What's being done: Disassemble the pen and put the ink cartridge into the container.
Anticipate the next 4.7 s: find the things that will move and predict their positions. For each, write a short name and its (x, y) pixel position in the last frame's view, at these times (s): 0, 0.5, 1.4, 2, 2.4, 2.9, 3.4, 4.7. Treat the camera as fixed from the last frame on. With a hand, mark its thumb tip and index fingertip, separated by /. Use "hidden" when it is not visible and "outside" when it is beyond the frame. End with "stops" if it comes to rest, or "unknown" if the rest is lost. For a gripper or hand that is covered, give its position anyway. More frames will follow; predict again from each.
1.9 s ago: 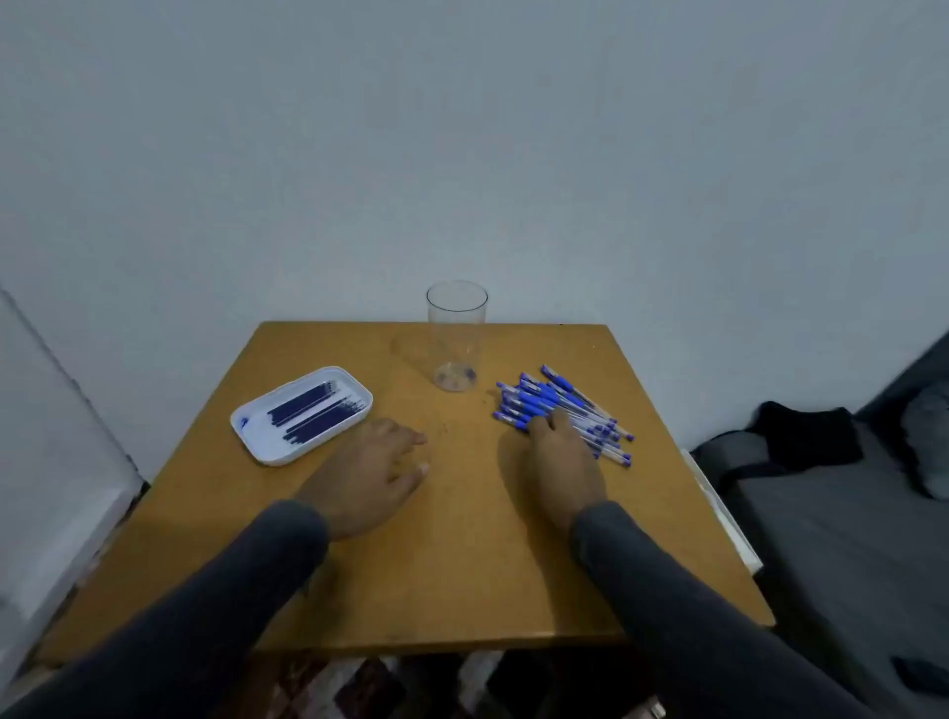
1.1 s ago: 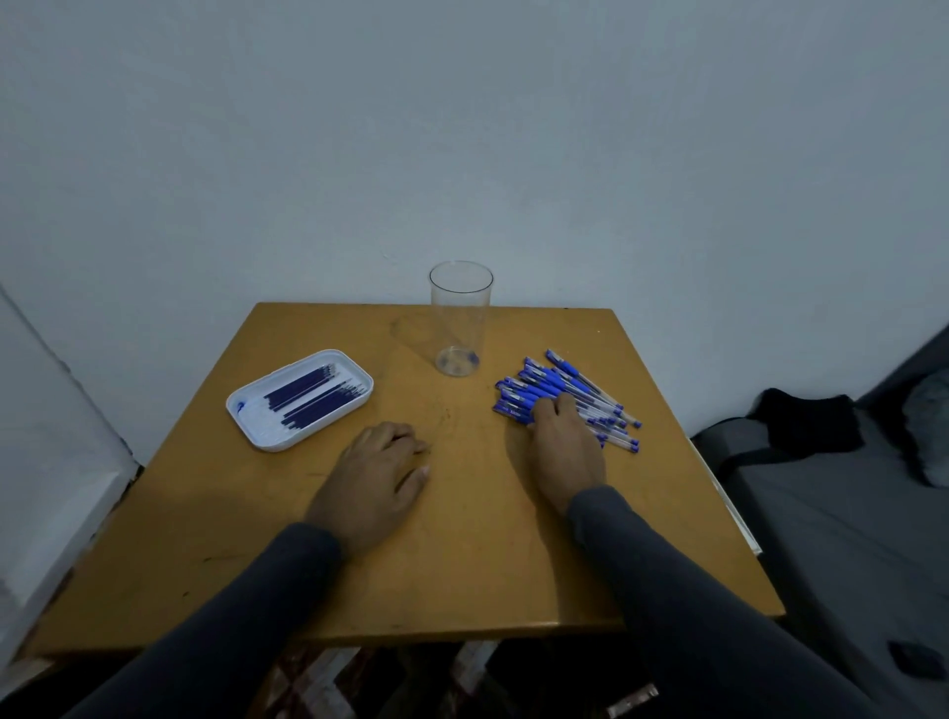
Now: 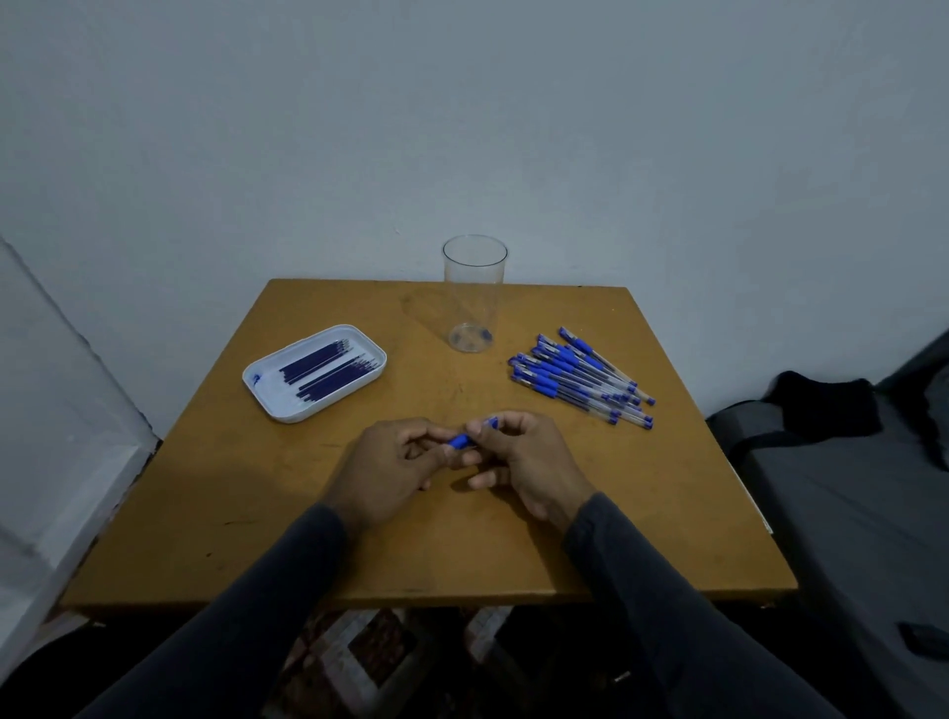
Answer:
blue and clear pen: (449, 445) (442, 448) (412, 441) (425, 460) (424, 458) (423, 454) (422, 454) (417, 434)
blue pen cap: (486, 426) (479, 428) (464, 429) (454, 428) stops
small metal pen tip: hidden hidden (447, 420) (461, 449) (458, 445) (458, 441) (456, 440) hidden
left hand: (450, 449)/(460, 437) (446, 447)/(456, 445) (422, 442)/(428, 418) (439, 461)/(448, 436) (436, 456)/(443, 432) (435, 454)/(444, 430) (436, 451)/(443, 431) (423, 443)/(423, 428)
right hand: (469, 427)/(463, 430) (469, 427)/(461, 428) (455, 428)/(459, 416) (461, 431)/(464, 445) (456, 431)/(462, 453) (460, 428)/(464, 444) (456, 436)/(454, 426) (456, 424)/(447, 417)

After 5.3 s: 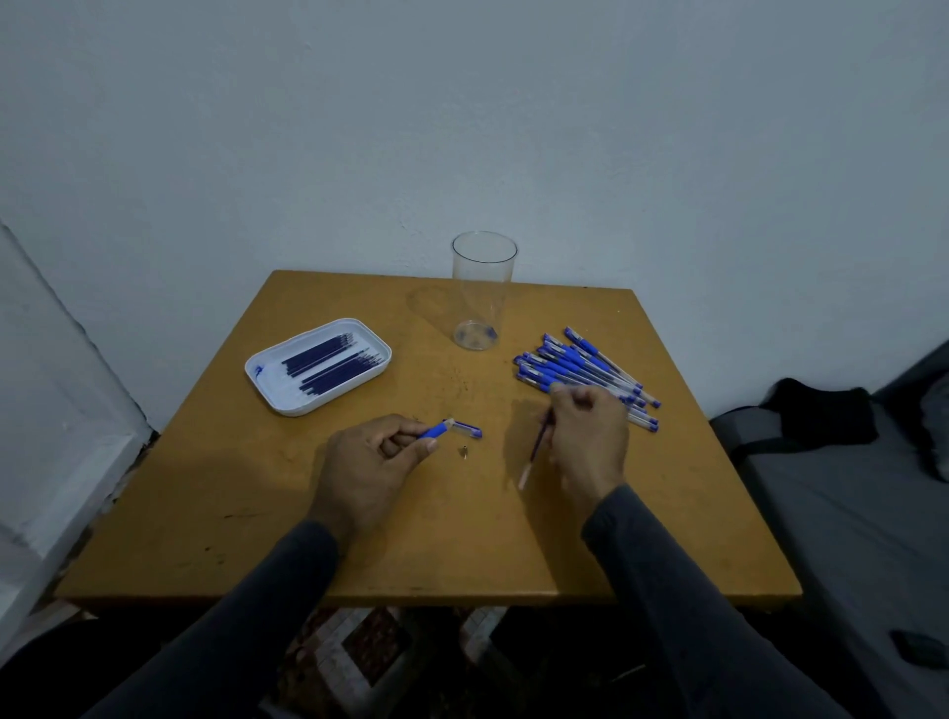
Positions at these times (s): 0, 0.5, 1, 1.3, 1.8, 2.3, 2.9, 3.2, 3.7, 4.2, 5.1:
blue and clear pen: (427, 434) (428, 435) (418, 424) (316, 395) (232, 398) (235, 398) (352, 396) (421, 412) (446, 430) (446, 433) (440, 428)
blue ink cartridge: (537, 446) (532, 433) (535, 478) (538, 507) stops
blue ink cartridge: hidden hidden hidden hidden hidden (310, 377) (398, 356) (477, 362) (525, 380) (523, 384) (466, 412)
left hand: (431, 442)/(431, 427) (431, 442)/(431, 426) (423, 431)/(423, 417) (324, 399)/(322, 392) (236, 399)/(235, 393) (242, 398)/(238, 392) (358, 400)/(357, 394) (429, 417)/(428, 408) (451, 438)/(454, 423) (451, 441)/(454, 425) (445, 436)/(448, 420)
right hand: (564, 385)/(555, 388) (522, 426)/(528, 426) (505, 412)/(515, 406) (396, 372)/(396, 371) (327, 363)/(316, 366) (325, 361)/(316, 363) (414, 357)/(389, 360) (474, 371)/(465, 369) (516, 383)/(508, 385) (519, 385)/(511, 388) (465, 442)/(456, 430)

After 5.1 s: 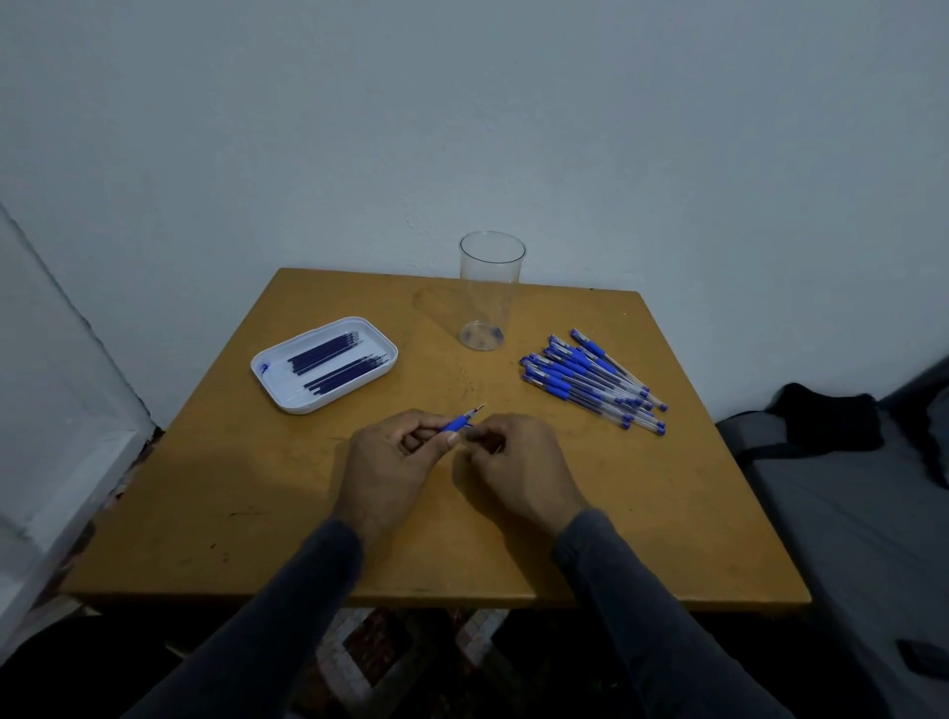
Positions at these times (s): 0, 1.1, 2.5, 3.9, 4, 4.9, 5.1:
blue and clear pen: (446, 428) (453, 438) (435, 420) (449, 430) (450, 431) (511, 228) (496, 272)
blue pen cap: (464, 425) (464, 425) (464, 426) (475, 407) (480, 407) (528, 195) (519, 214)
small metal pen tip: (472, 443) (485, 422) (460, 394) hidden hidden hidden hidden
left hand: (451, 436)/(455, 420) (459, 444)/(462, 430) (437, 425)/(438, 407) (446, 439)/(447, 422) (450, 441)/(454, 423) (506, 389)/(500, 365) (507, 388)/(501, 366)
right hand: (471, 442)/(462, 431) (492, 419)/(483, 418) (473, 418)/(481, 411) (476, 412)/(468, 384) (474, 414)/(466, 389) (523, 205)/(527, 180) (499, 228)/(501, 230)

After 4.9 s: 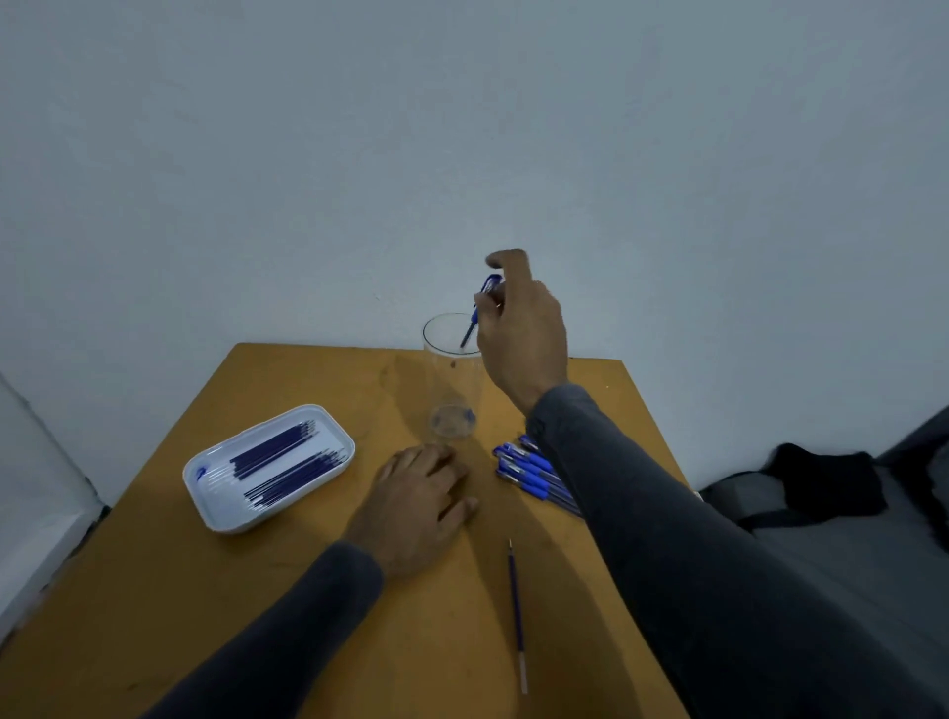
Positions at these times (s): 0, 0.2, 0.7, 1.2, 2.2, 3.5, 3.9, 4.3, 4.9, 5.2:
blue and clear pen: (474, 319) (462, 359) (456, 381) stops
blue pen cap: (491, 285) (483, 302) (467, 340) stops
blue and clear pen: hidden hidden hidden hidden (440, 546) (388, 599) (385, 594) (372, 582) (381, 596) (381, 596)
blue pen cap: hidden hidden hidden hidden (457, 482) (426, 580) (438, 560) (413, 556) (396, 562) (396, 562)
small metal pen tip: hidden hidden hidden hidden hidden hidden (414, 574) (403, 548) (414, 569) (419, 572)
left hand: (475, 493)/(469, 459) (475, 492)/(470, 460) (475, 493)/(469, 461) (475, 494)/(468, 459) (414, 535)/(432, 535) (395, 593)/(400, 607) (390, 589)/(401, 583) (375, 595)/(379, 551) (388, 610)/(391, 569) (387, 605)/(393, 570)
right hand: (487, 295)/(490, 268) (463, 314)/(466, 315) (491, 321)/(492, 317) (537, 480)/(540, 470) (431, 514)/(452, 458) (418, 574)/(413, 570) (442, 545)/(436, 542) (420, 550)/(414, 549) (415, 539)/(421, 576) (422, 567)/(414, 560)

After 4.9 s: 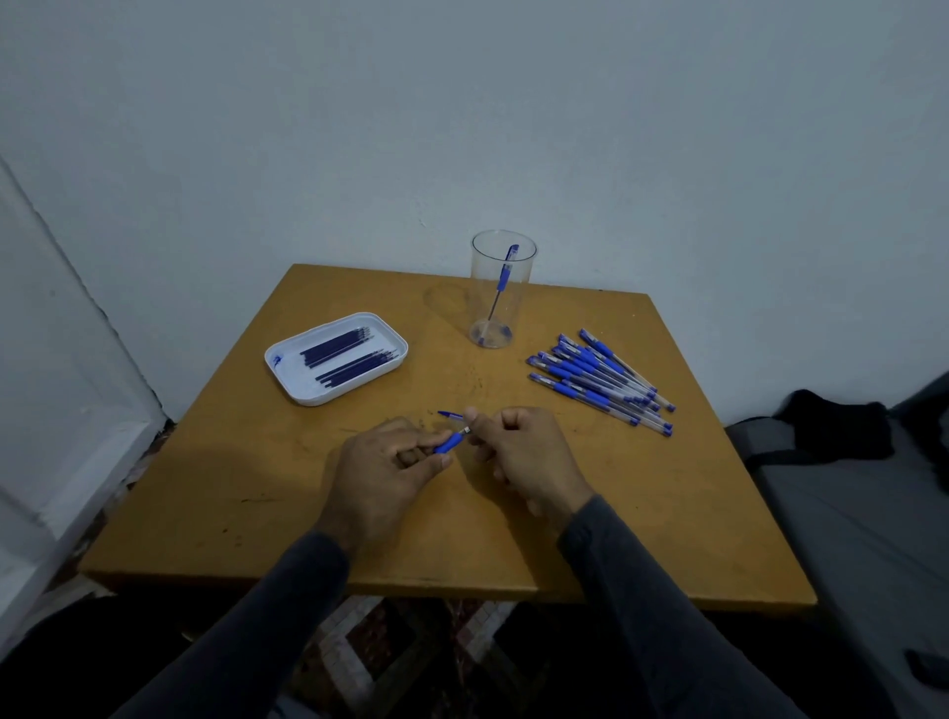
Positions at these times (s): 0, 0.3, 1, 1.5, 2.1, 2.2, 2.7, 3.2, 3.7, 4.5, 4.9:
blue and clear pen: (440, 448) (440, 449) (439, 448) (438, 449) (436, 439) (436, 440) (435, 439) (436, 440) (453, 422) (444, 417) (313, 385)
blue ink cartridge: hidden hidden hidden hidden (463, 415) (464, 416) (464, 416) (548, 422) (551, 476) (551, 500) (551, 500)
left hand: (446, 459)/(449, 428) (445, 455)/(450, 429) (445, 456)/(451, 430) (445, 455)/(450, 429) (437, 448)/(442, 421) (438, 449)/(442, 421) (437, 450)/(440, 420) (439, 449)/(443, 421) (458, 425)/(458, 403) (447, 422)/(446, 397) (321, 387)/(316, 372)
right hand: (470, 404)/(472, 439) (474, 429)/(467, 424) (477, 429)/(467, 410) (471, 418)/(471, 425) (471, 430)/(478, 426) (467, 434)/(477, 428) (467, 417)/(456, 423) (580, 368)/(568, 377) (551, 423)/(554, 429) (546, 418)/(549, 416) (410, 369)/(404, 371)

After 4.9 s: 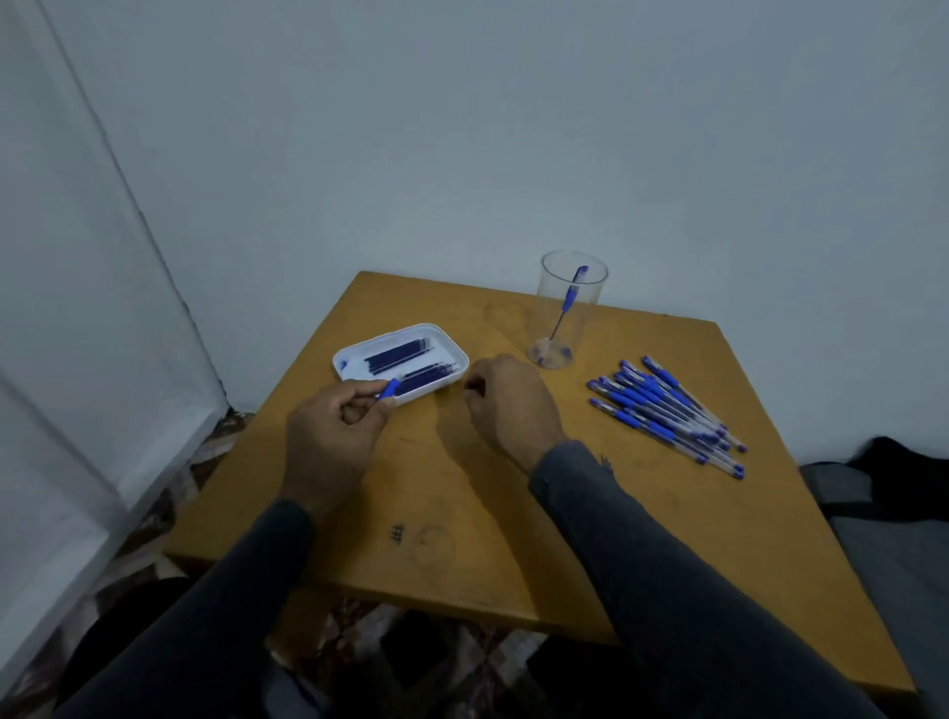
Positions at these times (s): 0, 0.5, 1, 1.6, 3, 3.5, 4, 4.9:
blue and clear pen: (381, 394) (330, 394) (347, 399) (350, 403) (510, 445) stops
blue ink cartridge: hidden hidden (400, 388) (404, 379) (584, 404) (590, 410) (584, 409) (537, 434)
left hand: (388, 398)/(384, 382) (331, 392)/(330, 376) (349, 396)/(347, 379) (353, 402)/(349, 383) (512, 451)/(519, 428) (515, 460)/(524, 435) (513, 460)/(521, 436) (510, 457)/(516, 430)
right hand: (473, 386)/(466, 386) (410, 390)/(401, 385) (410, 392)/(405, 389) (404, 380)/(398, 376) (576, 401)/(564, 413) (580, 408)/(564, 422) (571, 410)/(556, 426) (521, 452)/(534, 450)

